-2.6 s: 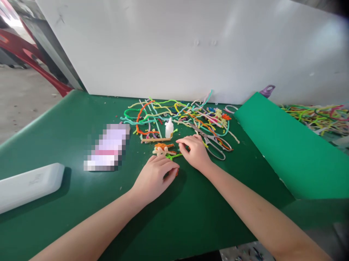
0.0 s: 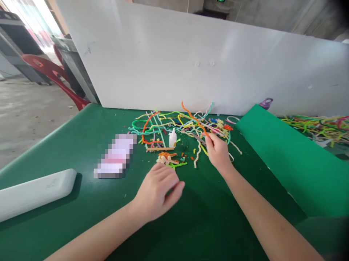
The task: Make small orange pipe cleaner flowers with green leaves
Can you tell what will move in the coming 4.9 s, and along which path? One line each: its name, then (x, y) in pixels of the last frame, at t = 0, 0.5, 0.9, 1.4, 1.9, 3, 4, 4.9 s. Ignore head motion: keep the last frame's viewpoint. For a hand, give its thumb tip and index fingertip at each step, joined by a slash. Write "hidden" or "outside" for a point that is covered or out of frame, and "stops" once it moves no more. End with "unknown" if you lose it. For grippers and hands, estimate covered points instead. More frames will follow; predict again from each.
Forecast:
orange pipe cleaner: (198, 124) (195, 132) (197, 132) (196, 132) (196, 136) (182, 169) (175, 163) (180, 171)
short wooden dowel: (160, 149) (160, 149) (160, 149) (161, 149) (160, 140) (169, 153) (174, 156) (191, 193)
right hand: (208, 137)/(202, 135) (203, 142)/(200, 140) (203, 141)/(201, 138) (204, 141)/(201, 137) (202, 140)/(202, 143) (172, 171)/(176, 165) (178, 168)/(173, 168) (189, 195)/(186, 185)

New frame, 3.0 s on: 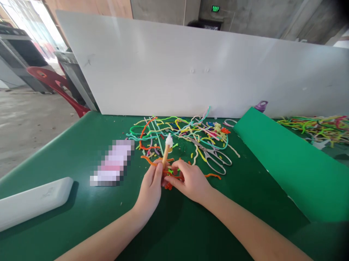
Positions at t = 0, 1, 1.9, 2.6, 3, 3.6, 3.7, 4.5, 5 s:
orange pipe cleaner: (177, 175) (171, 168) (176, 177) (206, 166) (210, 167) (169, 169) (170, 168) (170, 176) (174, 180)
short wooden dowel: (165, 159) (170, 162) (187, 200) (174, 168) (171, 163) (170, 163) (170, 164) (180, 181) (184, 187)
left hand: (163, 164)/(168, 166) (167, 170)/(167, 166) (180, 189)/(176, 188) (170, 172)/(167, 172) (168, 168)/(166, 168) (165, 166)/(167, 167) (164, 165)/(167, 169) (174, 177)/(172, 183) (177, 182)/(174, 189)
right hand: (168, 177)/(172, 171) (173, 173)/(168, 173) (184, 202)/(181, 191) (175, 172)/(179, 177) (174, 174)/(169, 168) (177, 171)/(170, 168) (177, 169)/(171, 167) (174, 178)/(179, 180) (180, 178)/(183, 178)

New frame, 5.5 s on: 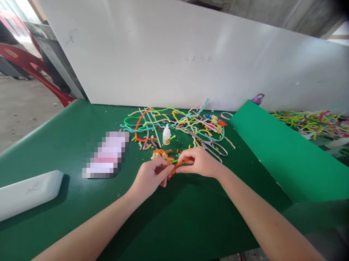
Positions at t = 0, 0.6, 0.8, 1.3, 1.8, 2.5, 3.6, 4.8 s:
orange pipe cleaner: (176, 166) (168, 164) (164, 160) (160, 158) (164, 161) (175, 176) (164, 157) (177, 177)
short wooden dowel: (174, 170) (173, 160) (169, 156) (165, 154) (169, 157) (183, 182) (168, 153) (183, 182)
left hand: (174, 168)/(170, 175) (167, 158)/(163, 166) (163, 154)/(162, 163) (159, 152)/(161, 161) (162, 154)/(164, 161) (179, 177)/(174, 184) (162, 154)/(161, 160) (179, 177)/(176, 182)
right hand: (177, 172)/(179, 167) (176, 167)/(171, 162) (177, 167)/(168, 159) (173, 165)/(164, 158) (175, 162)/(169, 159) (177, 174)/(185, 169) (176, 165)/(172, 165) (181, 180)/(182, 174)

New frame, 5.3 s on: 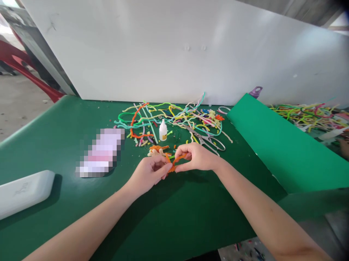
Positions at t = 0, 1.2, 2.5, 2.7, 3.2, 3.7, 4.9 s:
orange pipe cleaner: (174, 165) (166, 160) (165, 158) (164, 156) (162, 152) (166, 155) (167, 155)
short wooden dowel: (173, 169) (170, 157) (168, 158) (168, 155) (165, 150) (168, 153) (169, 153)
left hand: (173, 164)/(169, 170) (164, 156)/(163, 164) (164, 154)/(164, 163) (162, 152)/(162, 159) (156, 150)/(157, 156) (161, 152)/(159, 160) (161, 152)/(159, 159)
right hand: (176, 172)/(176, 162) (171, 163)/(167, 164) (173, 160)/(176, 162) (174, 159)/(175, 161) (170, 155)/(166, 156) (165, 162)/(164, 161) (166, 160)/(165, 157)

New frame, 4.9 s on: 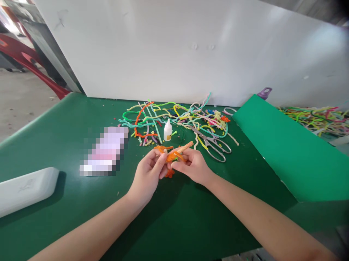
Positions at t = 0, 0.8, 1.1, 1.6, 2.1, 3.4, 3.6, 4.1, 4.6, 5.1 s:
orange pipe cleaner: (172, 157) (171, 157) (169, 160) (170, 163) (170, 165) (170, 175) (168, 179) (167, 178) (173, 164) (173, 173)
short wooden dowel: (174, 154) (172, 155) (171, 157) (174, 161) (174, 161) (176, 177) (173, 181) (171, 183) (177, 166) (178, 177)
left hand: (166, 153)/(164, 161) (168, 154)/(167, 159) (169, 155)/(167, 158) (169, 156)/(168, 161) (169, 156)/(168, 161) (174, 167)/(169, 176) (173, 170)/(169, 180) (171, 165)/(166, 178) (167, 161)/(171, 165) (171, 173)/(174, 169)
right hand: (172, 162)/(170, 158) (175, 157)/(174, 158) (176, 161)/(172, 161) (176, 166)/(171, 167) (176, 168)/(173, 168) (182, 169)/(174, 166) (181, 173)/(174, 170) (178, 175)/(174, 173) (184, 165)/(182, 163) (181, 173)/(178, 171)

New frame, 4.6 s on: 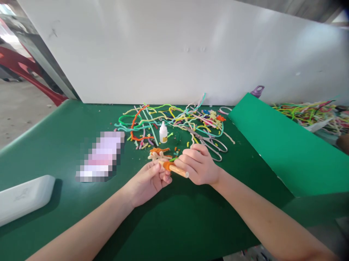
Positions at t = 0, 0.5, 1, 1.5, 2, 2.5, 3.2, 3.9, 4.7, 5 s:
orange pipe cleaner: (167, 166) (167, 175) (164, 171) (161, 168) (162, 170) (165, 164) (166, 165) (167, 162) (167, 160) (165, 163)
short wooden dowel: (171, 167) (172, 179) (168, 173) (166, 170) (168, 170) (168, 170) (167, 163) (167, 161) (170, 158) (165, 168)
left hand: (160, 163)/(165, 167) (164, 175)/(168, 170) (162, 171)/(163, 169) (160, 168)/(162, 167) (160, 167)/(163, 167) (164, 168)/(171, 168) (165, 170)/(169, 161) (166, 166)/(168, 159) stops
right hand: (178, 166)/(175, 164) (175, 175)/(173, 172) (169, 172)/(167, 171) (168, 170)/(163, 171) (171, 168)/(165, 172) (176, 165)/(172, 162) (175, 163)/(172, 161) (176, 159)/(173, 158) (172, 158)/(169, 161) (175, 160)/(171, 160)

